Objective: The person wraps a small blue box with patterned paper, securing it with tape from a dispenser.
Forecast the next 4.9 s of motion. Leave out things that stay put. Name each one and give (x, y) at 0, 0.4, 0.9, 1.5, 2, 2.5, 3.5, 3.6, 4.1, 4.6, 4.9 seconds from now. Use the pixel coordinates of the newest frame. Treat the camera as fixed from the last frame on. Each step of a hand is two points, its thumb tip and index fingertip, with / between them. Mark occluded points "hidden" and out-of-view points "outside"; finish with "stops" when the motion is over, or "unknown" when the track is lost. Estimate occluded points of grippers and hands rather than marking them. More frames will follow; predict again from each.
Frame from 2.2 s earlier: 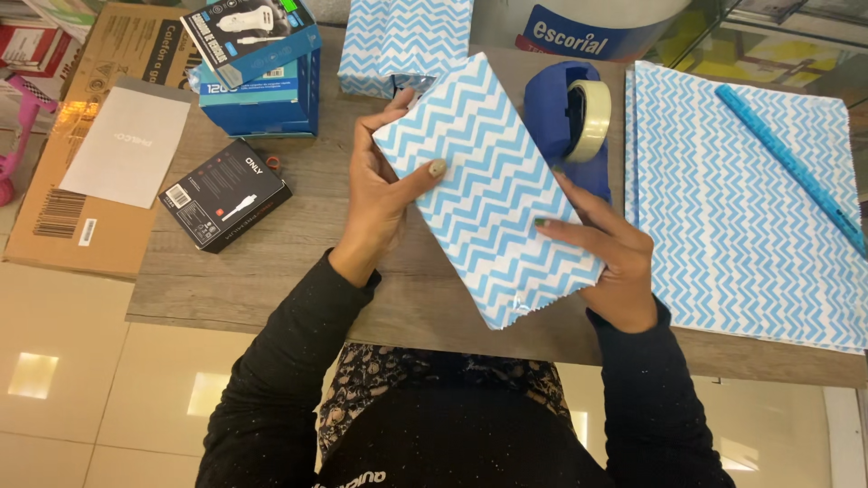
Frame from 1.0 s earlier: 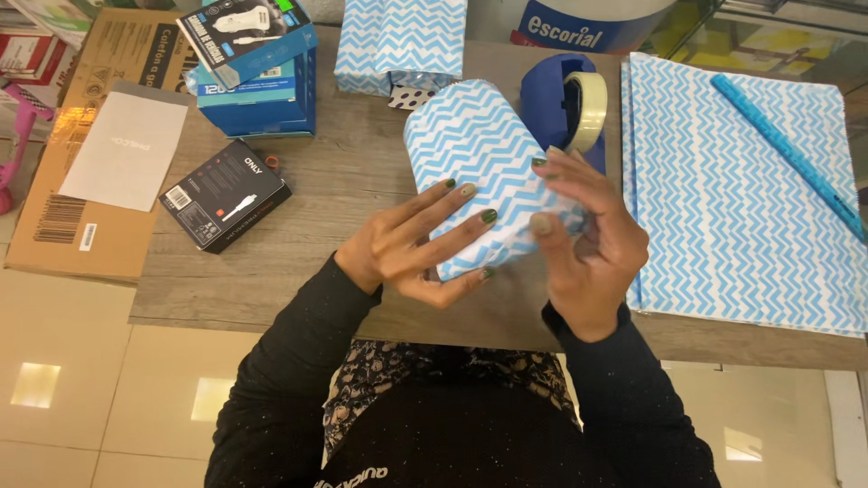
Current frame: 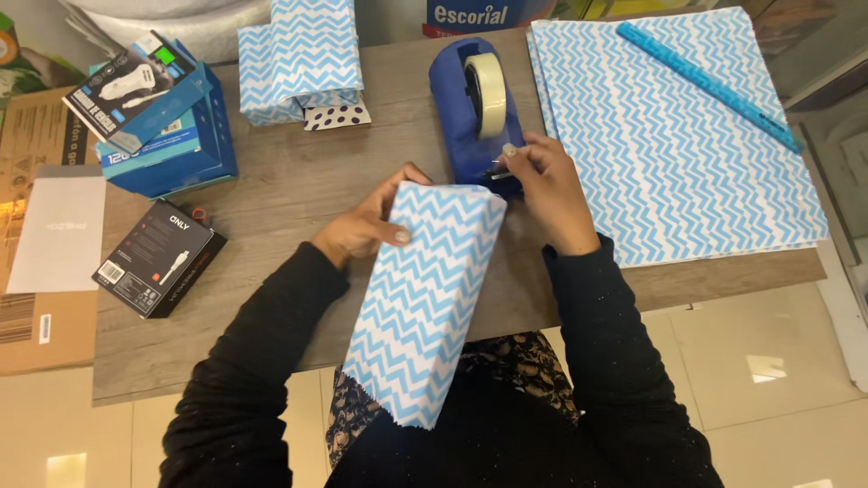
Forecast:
box in blue zigzag wrapping paper: (425, 301) (443, 296) (451, 295) (435, 283) (442, 293) (418, 309) (382, 332) (385, 335) (381, 333) (387, 329) (391, 328)
strip of clear tape: (500, 146) (503, 150) (511, 175) (508, 183) (510, 185) (518, 206) (468, 196) (460, 203) stops
left hand: (414, 239)/(428, 182) (439, 239)/(459, 184) (446, 241)/(465, 185) (426, 233)/(448, 170) (434, 249)/(460, 190) (410, 266)/(440, 203) (367, 293)/(406, 229) (369, 293)/(406, 238) (369, 299)/(404, 245) (375, 303)/(413, 251) (384, 308)/(421, 256)
right hand: (507, 145)/(499, 157) (512, 157)/(505, 165) (528, 200)/(515, 211) (512, 173)/(513, 212) (511, 169)/(505, 203) (526, 188)/(518, 217) (500, 213)/(503, 177) (480, 219)/(473, 200) (461, 208)/(460, 199) (456, 196)/(465, 208) (463, 192)/(468, 199)

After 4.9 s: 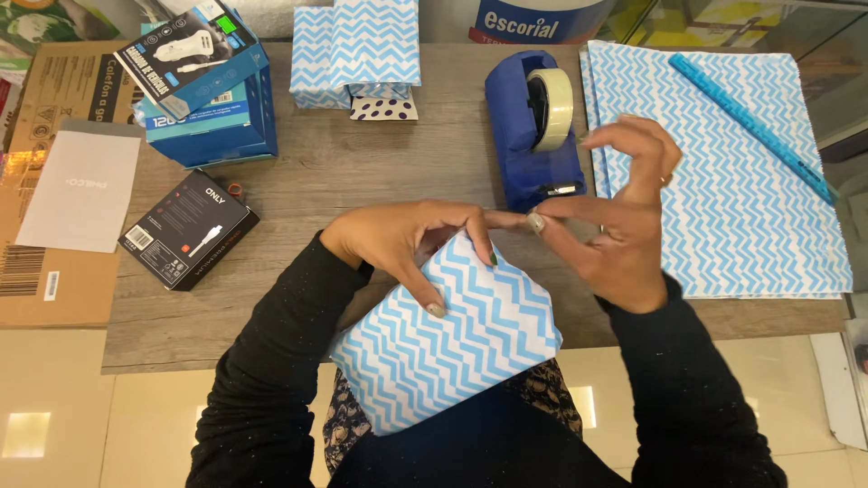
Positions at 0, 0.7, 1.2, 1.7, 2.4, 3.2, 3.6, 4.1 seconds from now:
box in blue zigzag wrapping paper: (445, 336) (448, 337) (440, 332) (439, 333) (437, 335) (435, 338) (434, 338) (437, 317)
strip of clear tape: (529, 221) (540, 226) (522, 220) (523, 226) (528, 224) (528, 224) (513, 225) (637, 173)
left hand: (439, 315)/(484, 267) (441, 323)/(486, 282) (440, 317)/(480, 275) (441, 320)/(481, 276) (432, 322)/(478, 275) (433, 328)/(478, 283) (434, 325)/(477, 281) (426, 306)/(450, 259)
right hand: (532, 207)/(536, 215) (551, 219)/(548, 215) (556, 198)/(565, 233) (528, 225)/(532, 227) (524, 248)/(558, 214) (518, 236)/(517, 212) (518, 234)/(520, 225) (678, 151)/(669, 167)

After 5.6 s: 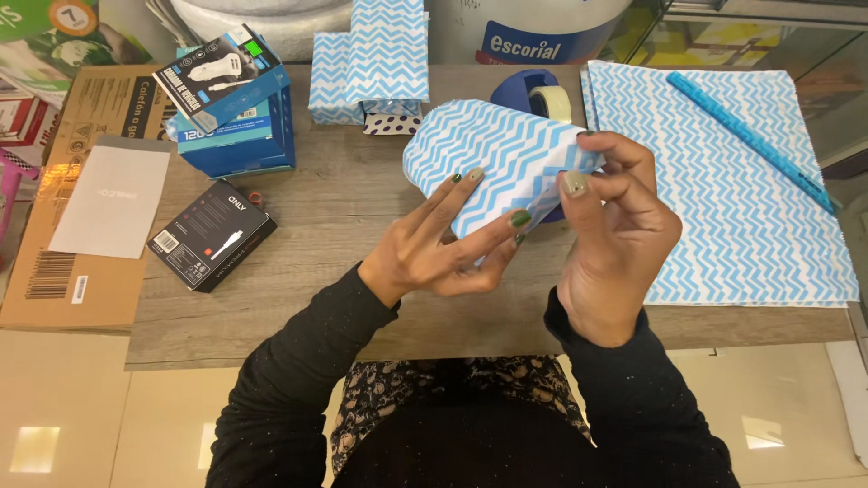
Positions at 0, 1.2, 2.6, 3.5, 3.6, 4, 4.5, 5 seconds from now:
box in blue zigzag wrapping paper: (495, 167) (501, 161) (502, 175) (495, 218) (507, 219) (495, 236) (493, 263) (501, 258)
left hand: (506, 239)/(514, 225) (510, 255)/(515, 248) (469, 222)/(460, 199) (426, 183)/(439, 165) (422, 223)/(444, 171) (418, 276)/(445, 246) (446, 305)/(420, 259) (445, 307)/(433, 285)
right hand: (568, 175)/(564, 201) (528, 204)/(608, 133) (599, 160)/(600, 107) (536, 217)/(523, 189) (543, 199)/(534, 178) (524, 258)/(533, 226) (510, 298)/(564, 232) (530, 288)/(570, 235)

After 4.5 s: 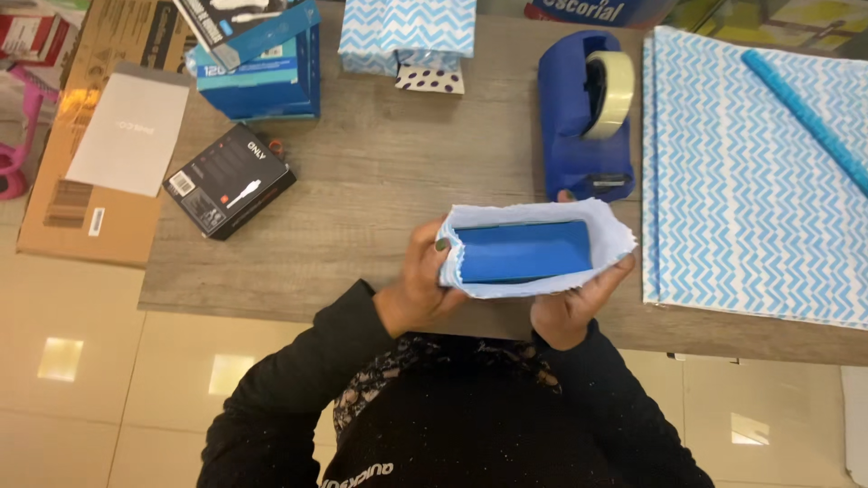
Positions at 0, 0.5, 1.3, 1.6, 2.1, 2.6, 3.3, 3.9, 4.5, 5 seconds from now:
box in blue zigzag wrapping paper: (529, 249) (539, 244) (521, 251) (519, 241) (511, 239) (506, 235) (502, 247) (506, 265) (505, 267) (513, 267)
left hand: (470, 287)/(450, 236) (471, 289)/(462, 266) (496, 298)/(486, 270) (504, 274)/(489, 260) (490, 238)/(473, 254) (490, 239)/(497, 186) (488, 223)/(512, 196) (491, 239)/(519, 240) (500, 239)/(511, 251) (497, 235)/(514, 253)
right hand: (546, 290)/(614, 225) (565, 280)/(618, 227) (563, 290)/(562, 260) (568, 269)/(562, 253) (567, 233)/(566, 257) (547, 221)/(565, 178) (554, 216)/(541, 195) (564, 242)/(547, 236) (547, 236)/(555, 259) (555, 243)/(548, 249)

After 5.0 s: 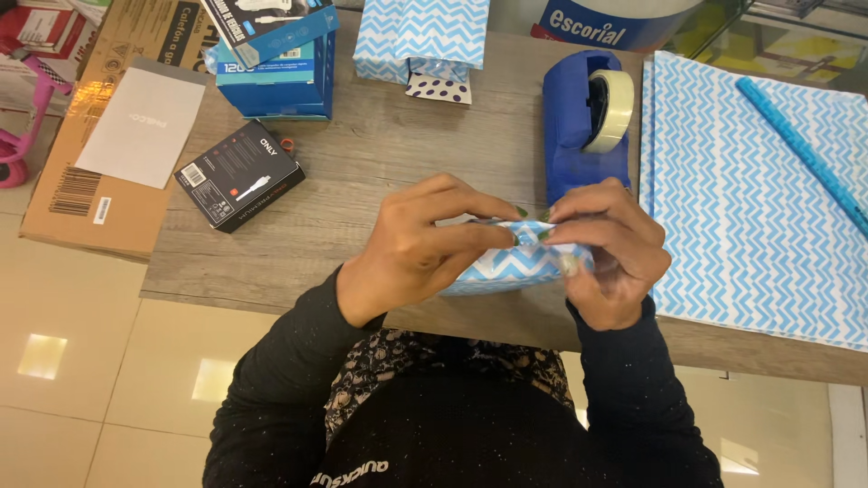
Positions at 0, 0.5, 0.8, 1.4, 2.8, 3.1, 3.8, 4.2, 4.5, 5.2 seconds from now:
box in blue zigzag wrapping paper: (513, 260) (519, 266) (518, 264) (518, 260) (518, 249) (519, 250) (502, 216) (515, 287) (526, 286) (508, 264)
strip of clear tape: hidden hidden hidden hidden hidden hidden hidden (611, 154) (616, 169) (598, 209)
left hand: (498, 229)/(514, 246) (505, 253)/(526, 249) (512, 274)/(518, 281) (514, 278)/(493, 296) (506, 270)/(483, 263) (508, 274)/(510, 215) (479, 244)/(509, 222) (535, 258)/(577, 241) (557, 254)/(591, 234) (529, 237)/(569, 214)
right hand: (554, 239)/(547, 245) (545, 241)/(546, 242) (568, 266)/(552, 271) (611, 283)/(598, 262) (566, 294)/(632, 240) (529, 275)/(534, 249) (644, 212)/(670, 185) (623, 159)/(605, 171) (617, 175)/(605, 190) (606, 202)/(583, 233)

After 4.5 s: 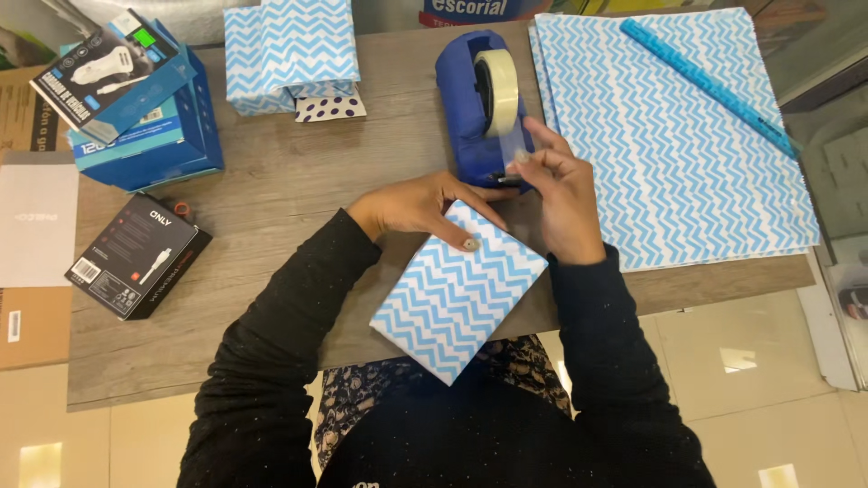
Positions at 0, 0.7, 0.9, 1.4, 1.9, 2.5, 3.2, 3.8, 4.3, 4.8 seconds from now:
box in blue zigzag wrapping paper: (457, 291) (429, 277) (439, 280) (436, 289) (410, 347) (358, 365) (367, 361) (367, 358) (356, 349) (389, 304)
strip of clear tape: (513, 152) (513, 191) (513, 194) (508, 194) (474, 201) (425, 206) (430, 227) (432, 229) (460, 210) (481, 185)
left hand: (477, 252)/(506, 221) (441, 245)/(476, 210) (452, 245)/(485, 211) (450, 255)/(483, 220) (404, 321)/(444, 275) (342, 344)/(389, 300) (361, 340)/(402, 307) (362, 343)/(404, 309) (352, 329)/(393, 292) (380, 307)/(402, 269)
right hand: (515, 158)/(509, 174) (517, 183)/(507, 217) (516, 181)/(507, 217) (512, 179)/(504, 215) (472, 197)/(469, 227) (496, 209)/(487, 169) (431, 224)/(439, 217) (428, 226)/(442, 224) (457, 229)/(460, 216) (547, 159)/(515, 179)

